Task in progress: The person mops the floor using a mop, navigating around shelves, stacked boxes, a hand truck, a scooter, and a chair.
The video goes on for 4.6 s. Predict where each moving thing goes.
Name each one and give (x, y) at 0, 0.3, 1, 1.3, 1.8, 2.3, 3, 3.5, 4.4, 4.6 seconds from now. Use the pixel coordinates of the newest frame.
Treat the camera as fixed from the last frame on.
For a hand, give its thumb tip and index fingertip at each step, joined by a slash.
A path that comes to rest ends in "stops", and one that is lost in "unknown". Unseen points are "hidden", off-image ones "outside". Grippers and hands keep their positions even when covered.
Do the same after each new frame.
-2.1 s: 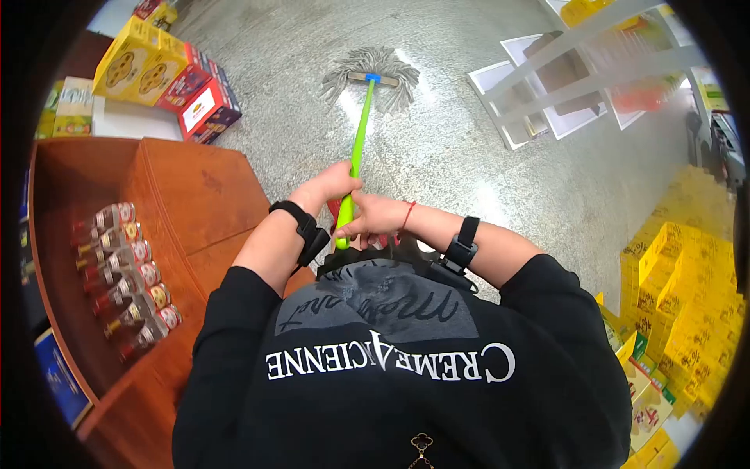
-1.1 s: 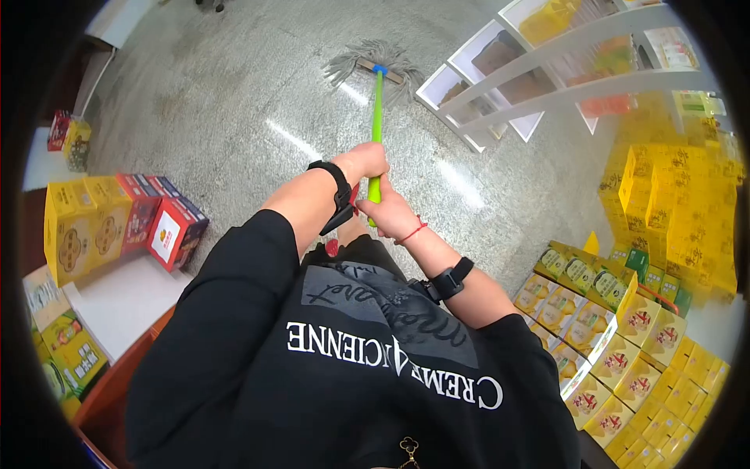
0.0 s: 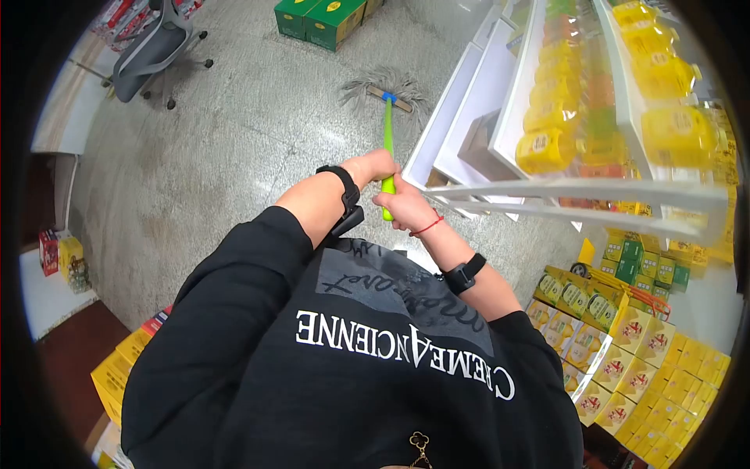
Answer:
string mop with green handle: (388, 129) (392, 79) (441, 7) outside outside outside outside outside outside outside
left hand: (398, 171)/(387, 173) (406, 126)/(397, 132) (439, 41)/(427, 42) (453, 25)/(442, 27) outside outside outside outside outside outside
right hand: (376, 197)/(384, 181) (384, 129)/(392, 120) (433, 22)/(435, 27) (452, 4)/(453, 11) outside outside outside outside outside outside

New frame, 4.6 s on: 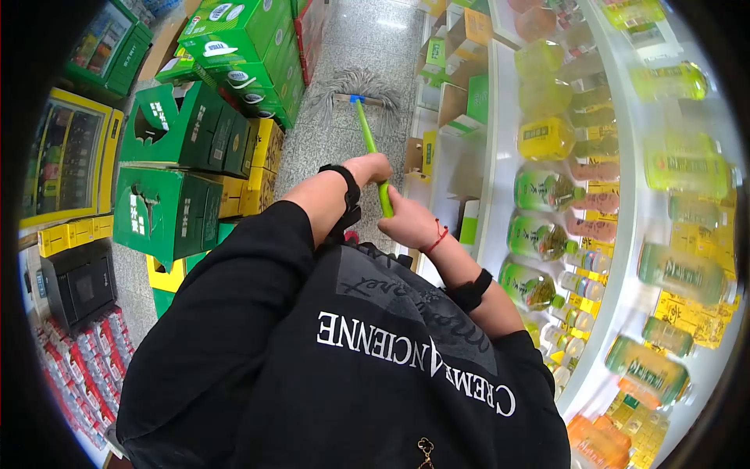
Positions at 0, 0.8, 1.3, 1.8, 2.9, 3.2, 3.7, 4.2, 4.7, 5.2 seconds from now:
string mop with green handle: (367, 130) (380, 3) outside outside outside outside outside outside outside outside
left hand: (388, 173)/(376, 178) (408, 41)/(400, 46) (415, 14)/(410, 16) outside outside outside outside outside outside outside
right hand: (385, 221)/(390, 190) (409, 28)/(414, 21) outside outside outside outside outside outside outside outside

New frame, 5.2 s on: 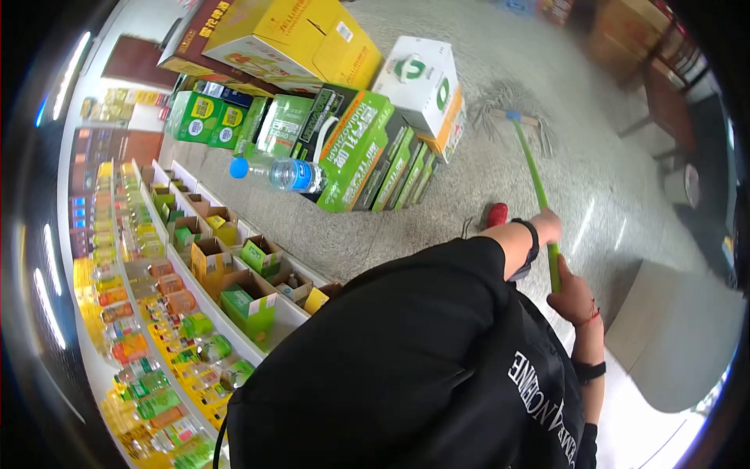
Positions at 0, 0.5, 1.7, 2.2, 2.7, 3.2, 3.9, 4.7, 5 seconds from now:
string mop with green handle: (533, 170) (540, 84) outside outside outside outside outside outside outside
left hand: (546, 237)/(546, 232) (574, 150)/(574, 148) (537, 20)/(535, 23) outside outside outside outside outside outside
right hand: (556, 295)/(564, 254) (617, 168)/(605, 135) outside outside outside outside outside outside outside

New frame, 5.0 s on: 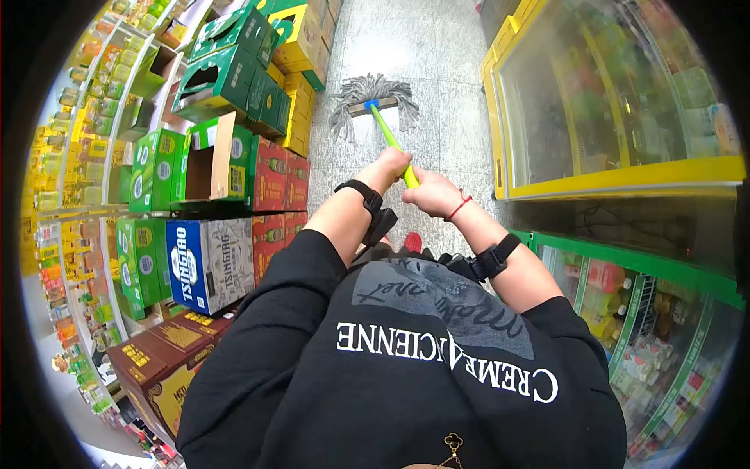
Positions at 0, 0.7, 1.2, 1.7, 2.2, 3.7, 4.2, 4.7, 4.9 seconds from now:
string mop with green handle: (388, 132) (367, 22) outside outside outside outside outside outside outside
left hand: (413, 156)/(405, 166) (393, 53)/(383, 62) (411, 2)/(398, 12) outside outside outside outside outside outside
right hand: (406, 197)/(407, 180) (376, 54)/(382, 50) outside outside outside outside outside outside outside

